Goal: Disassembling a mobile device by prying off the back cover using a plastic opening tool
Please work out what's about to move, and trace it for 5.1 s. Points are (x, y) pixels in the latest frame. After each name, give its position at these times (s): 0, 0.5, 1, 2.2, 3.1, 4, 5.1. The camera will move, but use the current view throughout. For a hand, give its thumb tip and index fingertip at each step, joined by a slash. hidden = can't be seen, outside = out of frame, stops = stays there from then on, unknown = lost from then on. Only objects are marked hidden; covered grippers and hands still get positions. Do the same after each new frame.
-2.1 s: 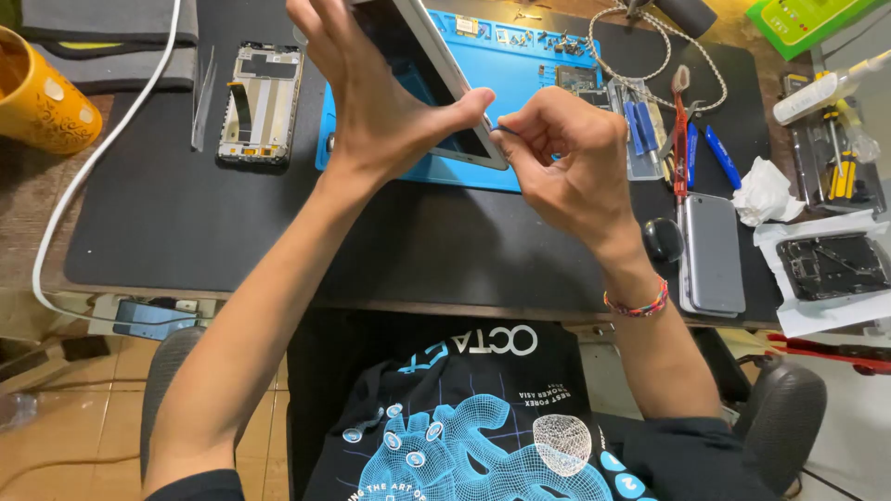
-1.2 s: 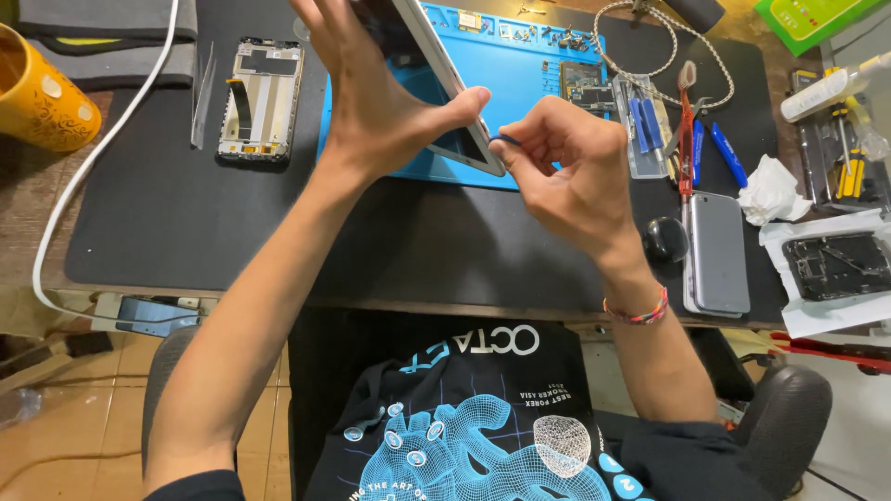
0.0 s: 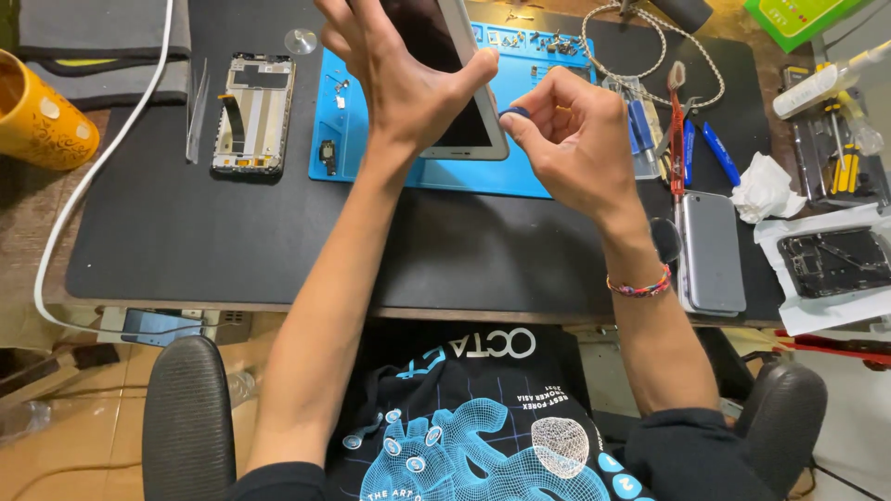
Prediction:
white and silver tablet: (443, 63) (481, 79) (457, 74) (418, 63) (436, 78) (520, 72) (458, 101)
blue plastic opening pick: (517, 114) (538, 127) (529, 136) (524, 131) (506, 143) hidden (494, 131)
left hand: (492, 58)/outside (523, 66)/(459, 27) (501, 69)/outside (454, 67)/outside (468, 85)/outside (556, 81)/outside (500, 12)/outside
right hand: (504, 116)/(522, 124) (527, 133)/(542, 134) (515, 140)/(537, 146) (519, 132)/(524, 119) (510, 144)/(507, 133) (572, 58)/outside (480, 63)/outside

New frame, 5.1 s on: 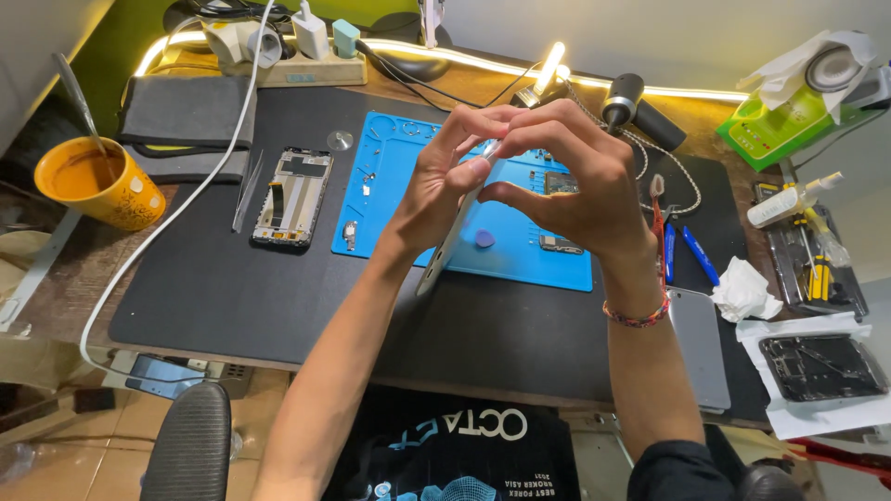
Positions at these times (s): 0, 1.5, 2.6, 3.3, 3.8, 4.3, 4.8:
white and silver tablet: (457, 216) (446, 204) (469, 179) (447, 168) (444, 173) (441, 176) (434, 181)
blue plastic opening pick: (483, 239) hidden hidden (524, 181) (510, 180) (510, 182) (488, 152)
left hand: (490, 161)/(507, 141) (475, 201)/(467, 142) (549, 215)/(527, 159) (493, 176)/(463, 122) (499, 175)/(458, 128) (492, 182)/(455, 133) (480, 184)/(447, 147)
right hand: (475, 190)/(502, 152) (474, 253)/(489, 233) (531, 184)/(523, 187) (520, 184)/(534, 179) (506, 185)/(522, 184) (506, 188)/(523, 194) (479, 156)/(502, 163)

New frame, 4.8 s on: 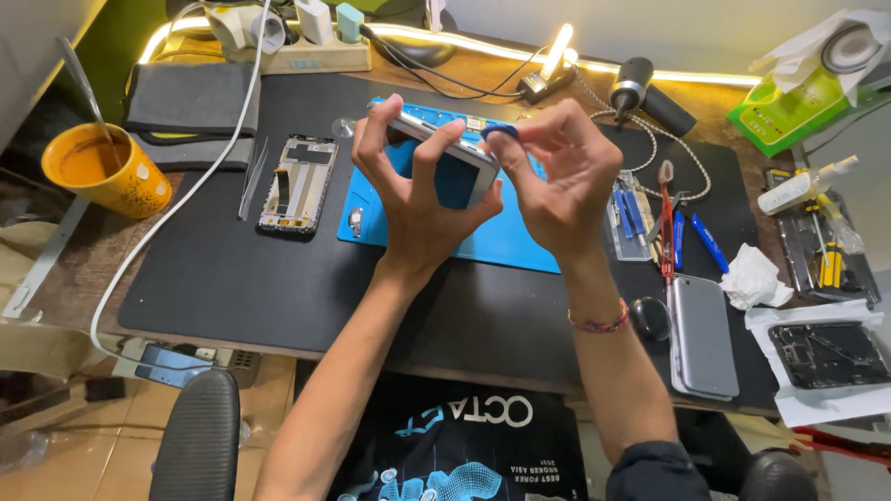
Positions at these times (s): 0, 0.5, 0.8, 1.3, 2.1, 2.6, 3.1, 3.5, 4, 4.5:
blue plastic opening pick: (500, 132) (516, 172) (514, 175) (509, 158) (513, 159) (511, 156) (503, 138) (517, 175) (510, 169) (510, 165)
right hand: (491, 136)/(514, 144) (513, 176)/(535, 182) (510, 177)/(533, 184) (503, 161)/(523, 166) (507, 160)/(526, 168) (506, 155)/(518, 167) (501, 134)/(518, 145) (513, 174)/(533, 178) (503, 167)/(519, 180) (501, 164)/(521, 176)

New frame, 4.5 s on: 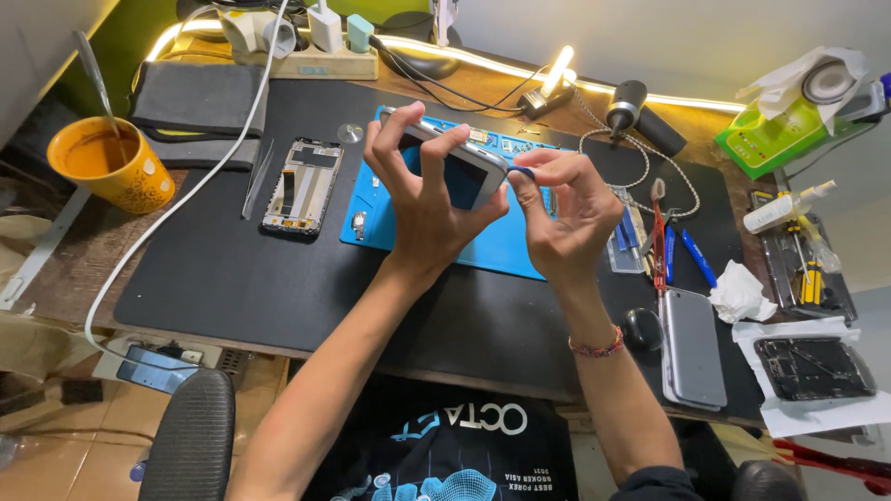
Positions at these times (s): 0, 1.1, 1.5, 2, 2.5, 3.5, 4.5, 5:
white and silver tablet: (454, 170) (447, 168) (442, 161) (447, 162) (447, 163) (443, 163) (435, 169) (432, 169)
blue plastic opening pick: (519, 171) (492, 145) (481, 132) (487, 135) (485, 142) (482, 141) (434, 133) (436, 133)
left hand: (504, 178)/(464, 132) (501, 179)/(406, 117) (499, 183)/(385, 100) (498, 185)/(394, 96) (496, 189)/(392, 100) (500, 185)/(390, 105) (491, 190)/(382, 109) (497, 193)/(384, 112)
right hand: (511, 169)/(530, 181) (487, 144)/(503, 139) (479, 132)/(487, 131) (486, 139)/(493, 130) (496, 144)/(511, 153) (492, 143)/(507, 165) (439, 138)/(451, 143) (444, 124)/(465, 147)

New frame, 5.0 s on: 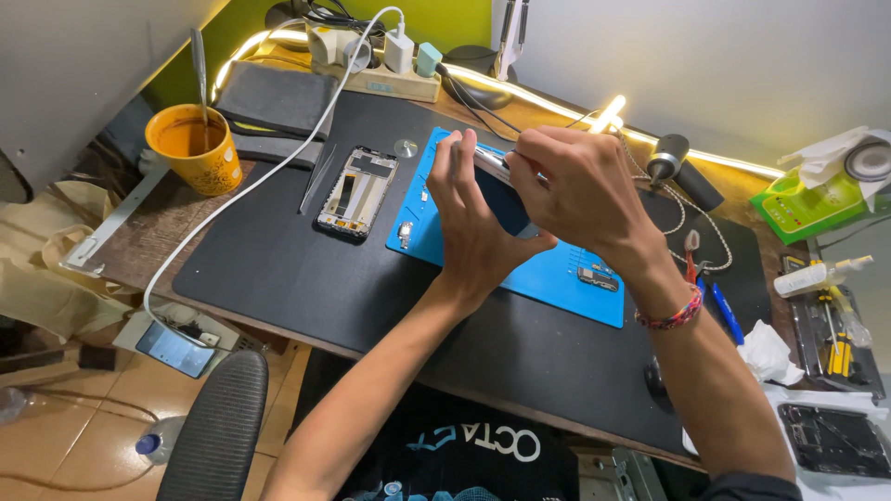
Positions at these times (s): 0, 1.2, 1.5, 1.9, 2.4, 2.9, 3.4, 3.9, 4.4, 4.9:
white and silver tablet: (498, 192) (497, 198) (497, 197) (500, 200) (501, 196) (499, 205) (502, 208) (506, 196) (505, 213) (503, 199)
blue plastic opening pick: (508, 160) (484, 146) (474, 148) hidden hidden hidden hidden hidden hidden hidden
left hand: (552, 222)/(467, 136) (542, 227)/(445, 143) (543, 228)/(448, 141) (549, 227)/(449, 148) (545, 223)/(454, 139) (548, 219)/(456, 142) (552, 221)/(456, 141) (547, 216)/(458, 136) (565, 229)/(463, 140) (543, 234)/(466, 122)
right hand: (517, 153)/(533, 176) (486, 152)/(504, 165) (479, 152)/(500, 165) (483, 139)/(520, 141) (486, 130)/(512, 142) (466, 140)/(498, 165) (473, 140)/(502, 168) (485, 129)/(518, 147) (492, 138)/(513, 166) (501, 144)/(521, 159)

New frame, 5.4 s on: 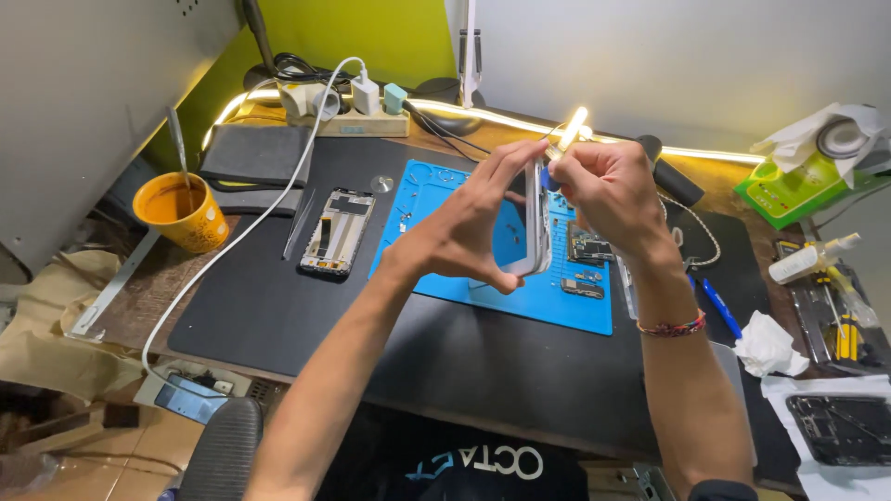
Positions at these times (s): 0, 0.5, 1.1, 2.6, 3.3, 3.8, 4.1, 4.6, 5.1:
white and silver tablet: (518, 223) (537, 224) (526, 200) (532, 211) (515, 220) (505, 220) (515, 219) (513, 222) (523, 225)
blue plastic opening pick: (548, 178) (562, 171) (576, 164) (578, 176) (548, 176) (536, 184) (558, 199) (557, 199) (572, 200)
left hand: (523, 289)/(552, 145) (563, 246)/(583, 162) (500, 192)/(536, 176) (569, 224)/(538, 173) (574, 205)/(529, 174) (558, 216)/(521, 187) (569, 220)/(526, 191) (575, 218)/(524, 188) (581, 227)/(546, 190)
right hand: (556, 165)/(568, 199) (577, 159)/(581, 187) (582, 153)/(605, 172) (578, 176)/(587, 166) (552, 175)/(552, 169) (567, 176)/(558, 182) (573, 184)/(561, 191) (558, 189)/(560, 188) (554, 190)/(567, 186)

